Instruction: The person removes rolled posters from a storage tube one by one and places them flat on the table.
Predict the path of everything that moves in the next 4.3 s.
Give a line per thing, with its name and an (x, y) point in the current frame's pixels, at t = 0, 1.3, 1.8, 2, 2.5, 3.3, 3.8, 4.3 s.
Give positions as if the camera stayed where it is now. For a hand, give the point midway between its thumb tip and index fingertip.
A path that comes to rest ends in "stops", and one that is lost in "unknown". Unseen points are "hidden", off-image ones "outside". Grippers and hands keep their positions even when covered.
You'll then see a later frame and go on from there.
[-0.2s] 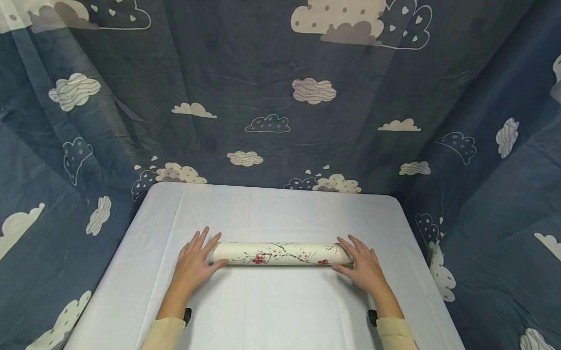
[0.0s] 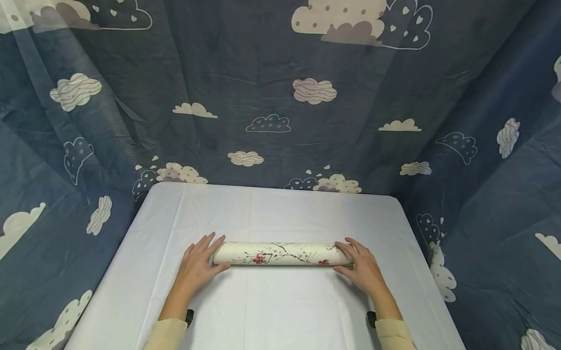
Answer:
cream floral storage tube: (282, 254) (281, 250) (280, 245) (280, 243) (280, 240) stops
right hand: (343, 254) (342, 246) (340, 236) (339, 232) (338, 225) (337, 223) (328, 217) (316, 218)

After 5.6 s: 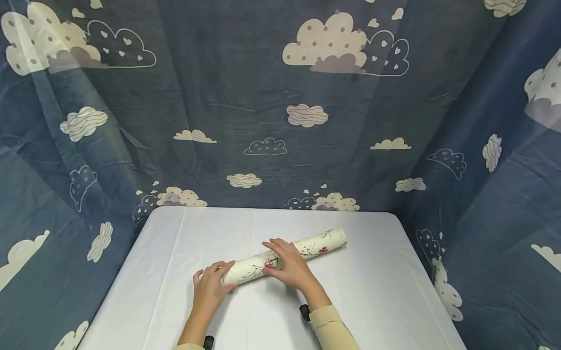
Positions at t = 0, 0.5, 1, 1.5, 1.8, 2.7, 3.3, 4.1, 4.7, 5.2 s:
left hand: (244, 272) (244, 272) (243, 272) (243, 271) (244, 271) (232, 271) stops
right hand: (272, 255) (261, 265) (253, 269) (246, 271) (246, 270) (246, 271) (246, 271) (247, 272) (250, 272) (255, 271)

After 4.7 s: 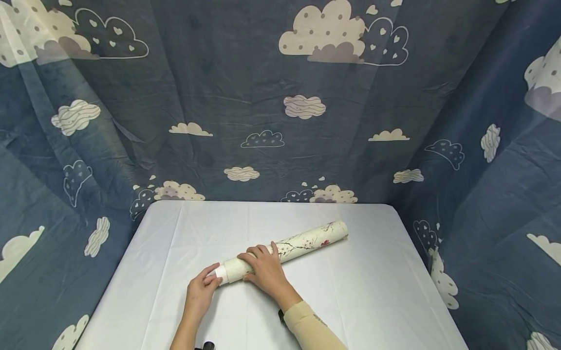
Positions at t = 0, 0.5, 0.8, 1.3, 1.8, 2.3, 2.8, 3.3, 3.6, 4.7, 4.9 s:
cream floral storage tube: (287, 250) (291, 248) (292, 247) (294, 246) (297, 245) (299, 245) (300, 244) (302, 243) (303, 243) (309, 240) (310, 241)
left hand: (229, 269) (230, 268) (229, 268) (227, 268) (226, 269) (226, 269) (224, 269) (223, 269) (223, 269) (218, 269) (217, 270)
right hand: (249, 266) (253, 264) (255, 263) (257, 262) (260, 261) (262, 261) (263, 259) (266, 258) (267, 258) (274, 254) (274, 254)

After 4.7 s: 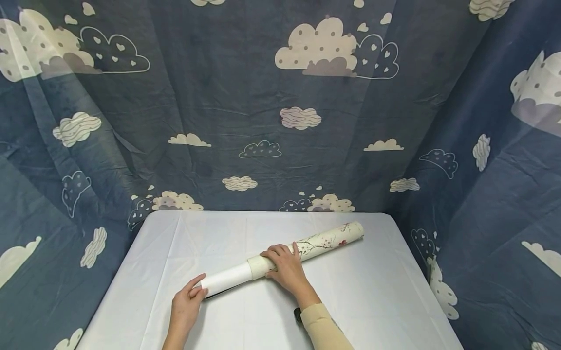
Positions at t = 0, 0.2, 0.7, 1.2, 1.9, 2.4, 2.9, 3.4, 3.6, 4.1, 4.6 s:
cream floral storage tube: (307, 249) (307, 249) (310, 248) (311, 247) (315, 246) (318, 245) (320, 244) (323, 245) (324, 244) (325, 244) (329, 244)
left hand: (215, 279) (214, 279) (213, 279) (211, 280) (209, 280) (208, 280) stops
right hand: (272, 263) (272, 263) (274, 262) (276, 261) (280, 260) (283, 259) (286, 258) (288, 258) (288, 257) (290, 257) (293, 257)

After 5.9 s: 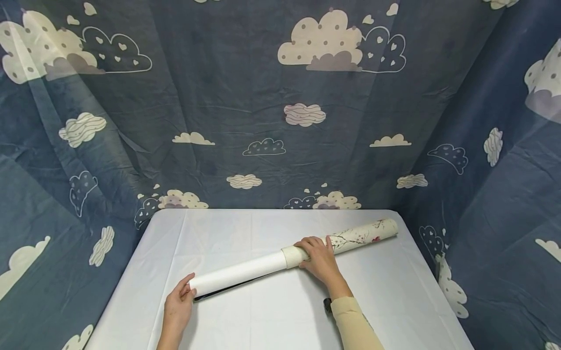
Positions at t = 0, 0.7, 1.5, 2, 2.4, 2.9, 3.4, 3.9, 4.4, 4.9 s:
cream floral storage tube: (341, 241) (342, 241) (345, 241) (346, 241) (347, 241) (348, 241) (353, 248) (357, 261) (357, 267) (356, 275)
rolled white poster: (237, 273) (236, 273) (233, 274) (229, 273) (226, 274) (222, 278) (224, 278) (225, 272) (239, 274) (249, 278)
left hand: (203, 280) (198, 281) (189, 281) (180, 281) (173, 283) (165, 285) (165, 280) (171, 268) (187, 257) (198, 251)
right hand: (305, 254) (306, 254) (309, 252) (309, 251) (310, 251) (311, 250) (310, 247) (312, 243) stops

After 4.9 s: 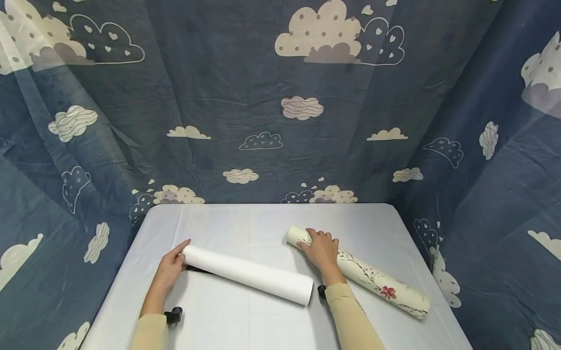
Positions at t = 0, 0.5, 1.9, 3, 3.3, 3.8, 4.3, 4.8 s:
cream floral storage tube: (352, 268) (351, 271) (351, 275) (351, 273) (347, 268) (336, 256) (323, 247) (309, 240)
right hand: (310, 235) (316, 234) (359, 269) (362, 272) (358, 267) (348, 255) (335, 246) (322, 238)

